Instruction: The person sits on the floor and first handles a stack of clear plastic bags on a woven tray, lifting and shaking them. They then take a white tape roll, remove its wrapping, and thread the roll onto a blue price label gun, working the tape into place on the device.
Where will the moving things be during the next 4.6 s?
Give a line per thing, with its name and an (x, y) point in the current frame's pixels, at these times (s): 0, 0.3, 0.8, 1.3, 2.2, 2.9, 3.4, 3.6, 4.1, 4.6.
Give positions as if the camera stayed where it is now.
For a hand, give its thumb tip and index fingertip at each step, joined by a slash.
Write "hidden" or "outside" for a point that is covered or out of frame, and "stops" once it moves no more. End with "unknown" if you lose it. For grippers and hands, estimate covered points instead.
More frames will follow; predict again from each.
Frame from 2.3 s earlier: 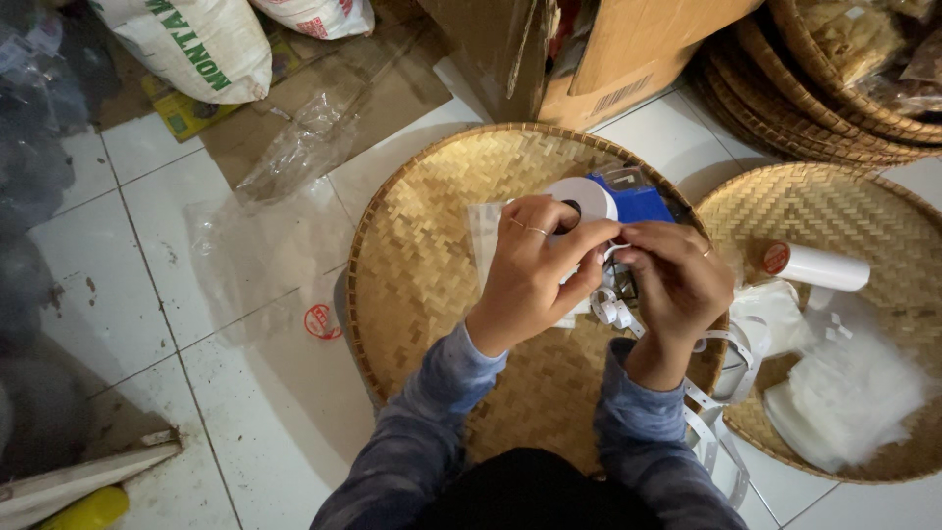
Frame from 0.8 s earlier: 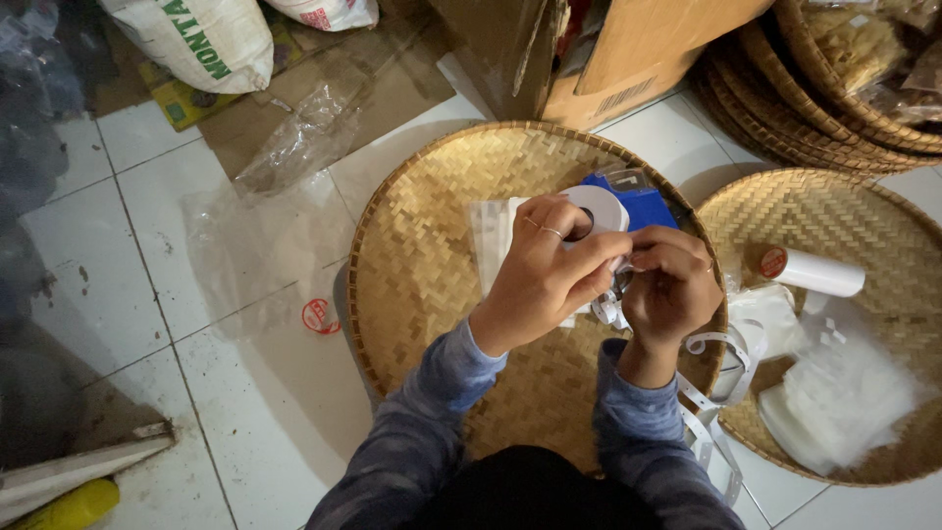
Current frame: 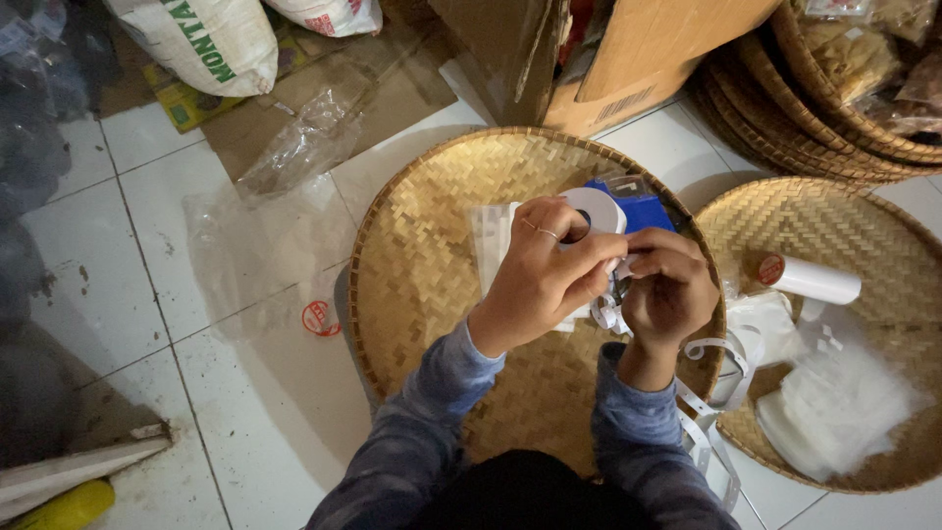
white label tape roll: (589, 216) (588, 216) (586, 210) (620, 232) (576, 187) (574, 197) (590, 203) (596, 206) (603, 210) (618, 249)
small white tape scrap: hidden hidden hidden (669, 255) hidden (744, 185) (723, 234) (716, 258) (704, 264) hidden
left hand: (609, 265)/(623, 249) (606, 268)/(623, 250) (607, 257)/(618, 244) (603, 259)/(618, 231) (548, 175)/(561, 152) (547, 189)/(559, 162) (566, 195)/(581, 172) (572, 197)/(587, 174) (580, 211)/(594, 189) (617, 254)/(616, 217)
right hand: (649, 254)/(647, 260) (647, 255)/(647, 261) (646, 251)/(646, 257) (652, 249)/(680, 250) (794, 226)/(837, 223) (754, 188)/(762, 175) (727, 234)/(735, 222) (717, 249)/(727, 242) (703, 254)/(715, 248) (646, 270)/(675, 230)

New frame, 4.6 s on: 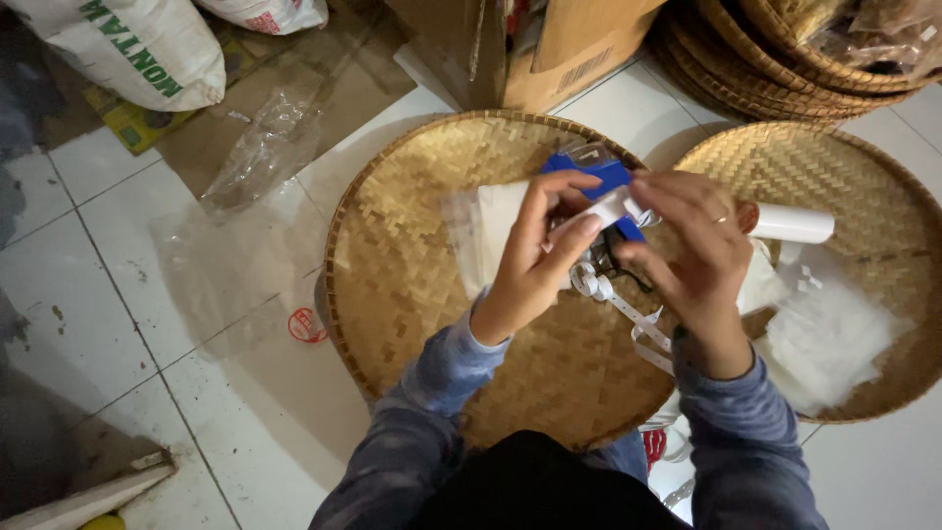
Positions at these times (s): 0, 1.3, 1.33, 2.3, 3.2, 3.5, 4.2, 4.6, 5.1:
white label tape roll: (596, 216) (609, 228) (607, 227) (643, 193) (677, 223) (712, 251) (699, 167) (726, 223) (690, 216)
blue price label gun: (596, 180) (596, 180) (596, 180) (579, 205) (570, 189) (563, 168) (506, 145) (525, 158) (531, 175)
left hand: (595, 222)/(590, 184) (607, 204)/(597, 185) (605, 201)/(596, 184) (571, 200)/(563, 221) (512, 180)/(553, 168) (486, 137)/(529, 107) (435, 133)/(455, 100) (457, 150)/(477, 122) (459, 137)/(505, 99)
right hand: (626, 235)/(651, 191) (624, 235)/(630, 203) (621, 232)/(624, 209) (658, 165)/(643, 171) (699, 220)/(685, 207) (736, 245)/(734, 208) (729, 173)/(721, 155) (758, 216)/(730, 196) (679, 205)/(681, 177)

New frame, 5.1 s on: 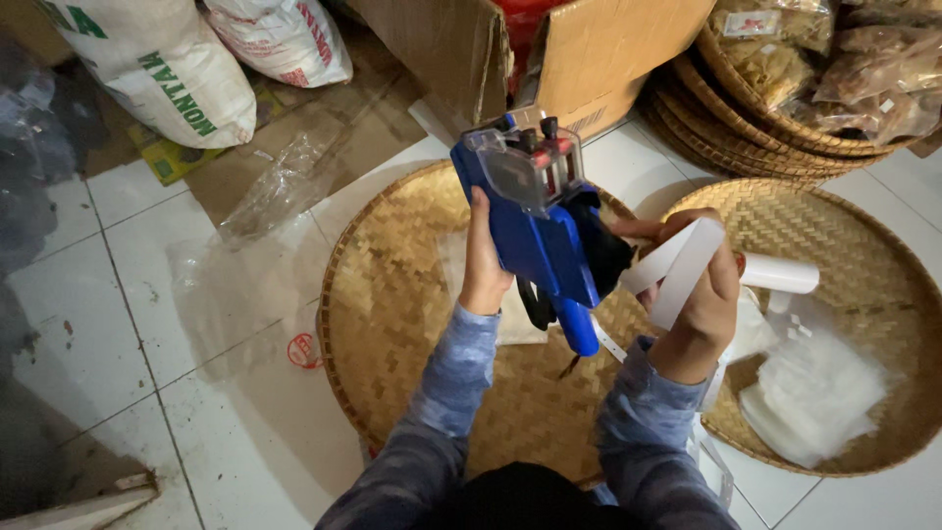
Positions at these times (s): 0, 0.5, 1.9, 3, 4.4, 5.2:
white label tape roll: (680, 268) (683, 294) (637, 221) (580, 241) stops
blue price label gun: (536, 224) (494, 204) (494, 201) (540, 267) (558, 276) (558, 272)
left hand: (471, 189)/(514, 158) (419, 180)/(451, 147) (437, 198)/(439, 175) (514, 219)/(487, 194) (567, 248)/(556, 226) (564, 244)/(550, 222)
right hand: (670, 257)/(671, 232) (695, 287)/(684, 254) (645, 214)/(663, 197) (582, 239)/(589, 225) (582, 245)/(577, 222) (577, 224)/(586, 204)

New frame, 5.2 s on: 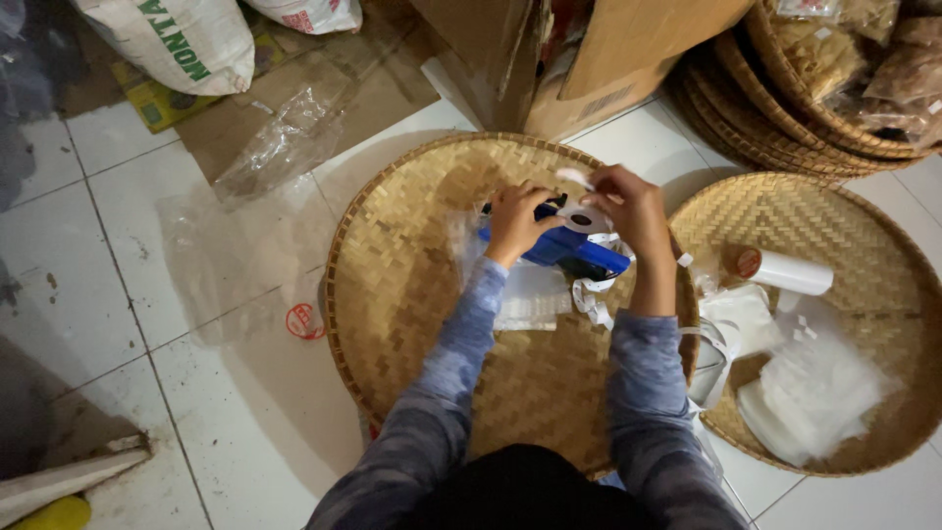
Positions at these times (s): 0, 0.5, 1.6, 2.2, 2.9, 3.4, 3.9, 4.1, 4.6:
white label tape roll: (583, 218) (584, 219) (594, 219) (586, 211) (576, 215) (582, 222) (564, 224) (555, 223) (551, 220)
blue price label gun: (559, 246) (563, 249) (573, 250) (565, 242) (557, 245) (563, 252) (550, 254) (539, 251) (537, 251)
smaller woven tray with supplies: (805, 322) (805, 322) (815, 325) (840, 383) (829, 395) (887, 434) (893, 468) (927, 488) (927, 488)
long white label backing strip: (595, 309) (595, 309) (595, 309) (595, 309) (690, 361) (739, 379) (767, 443) (773, 454) (752, 454)
left hand: (568, 218)/(556, 194) (573, 220)/(558, 194) (580, 220)/(568, 195) (572, 214)/(561, 191) (564, 218)/(553, 193) (567, 226)/(558, 203) (552, 228)/(542, 207) (542, 227)/(531, 204) (538, 225)/(527, 202)
right hand: (584, 198)/(595, 179) (584, 205)/(579, 195) (697, 415)/(704, 405) (746, 459)/(760, 454) (688, 396)/(702, 390) (770, 469)/(787, 468) (797, 504)/(811, 504) (810, 507)/(824, 506) (814, 492)/(826, 485)

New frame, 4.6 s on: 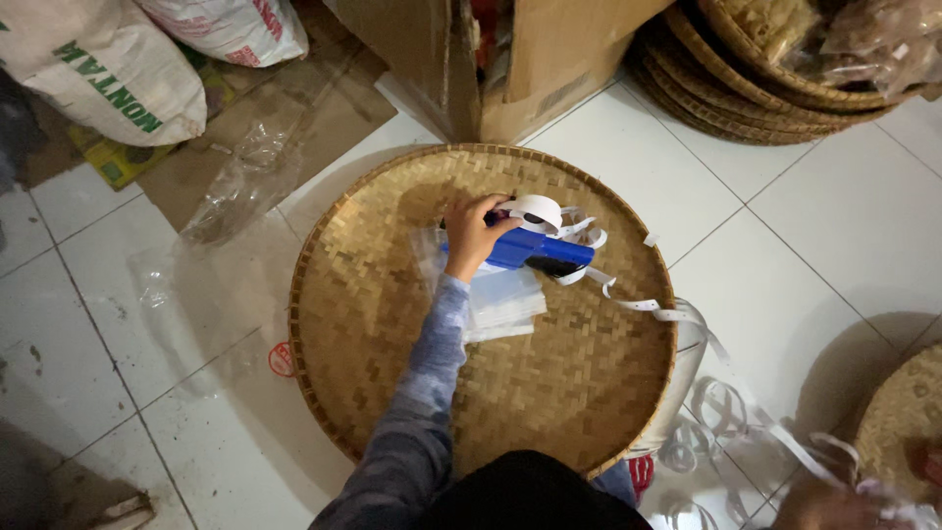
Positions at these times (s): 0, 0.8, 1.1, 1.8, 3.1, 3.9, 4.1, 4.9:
white label tape roll: (534, 215) (541, 201) (553, 203) (555, 204) (556, 199) stops
blue price label gun: (525, 247) (524, 237) (535, 238) (540, 239) (531, 230) stops
long white label backing strip: (765, 420) (787, 392) stops
left hand: (522, 221)/(508, 200) (532, 209)/(518, 188) (540, 212)/(527, 188) (547, 212)/(532, 187) (525, 190)/(523, 173) (520, 188)/(526, 174) (519, 183)/(526, 173) (527, 185)/(525, 170)
right hand: (835, 448)/(846, 440) (556, 229)/(572, 176) (579, 217)/(586, 185) (578, 211)/(564, 187) (565, 197)/(555, 180) (564, 196)/(552, 183) (558, 196)/(545, 184) (555, 192)/(550, 181)

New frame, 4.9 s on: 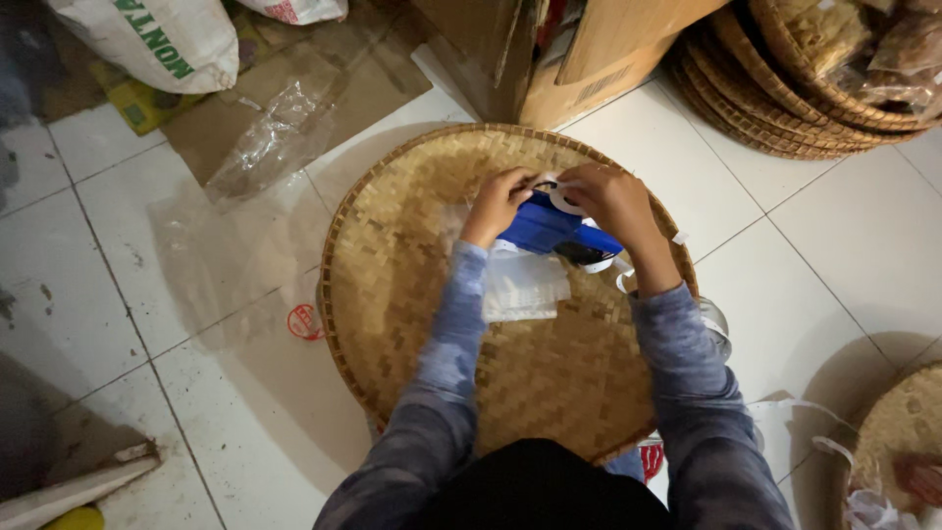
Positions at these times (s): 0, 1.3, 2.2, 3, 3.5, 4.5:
white label tape roll: (568, 197) (567, 193) (658, 185) (650, 178) (660, 185) (705, 155)
blue price label gun: (545, 227) (539, 227) (569, 193) (552, 186) (556, 184) (592, 174)
left hand: (539, 185)/(540, 170) (513, 224)/(504, 170) (495, 160)/(504, 133) (500, 179)/(534, 161) (487, 183)/(530, 162) (517, 170)/(536, 164)
right hand: (567, 194)/(565, 183) (545, 209)/(547, 155) (598, 229)/(630, 210) (579, 235)/(608, 213) (586, 234)/(618, 214) (746, 200)/(820, 139)

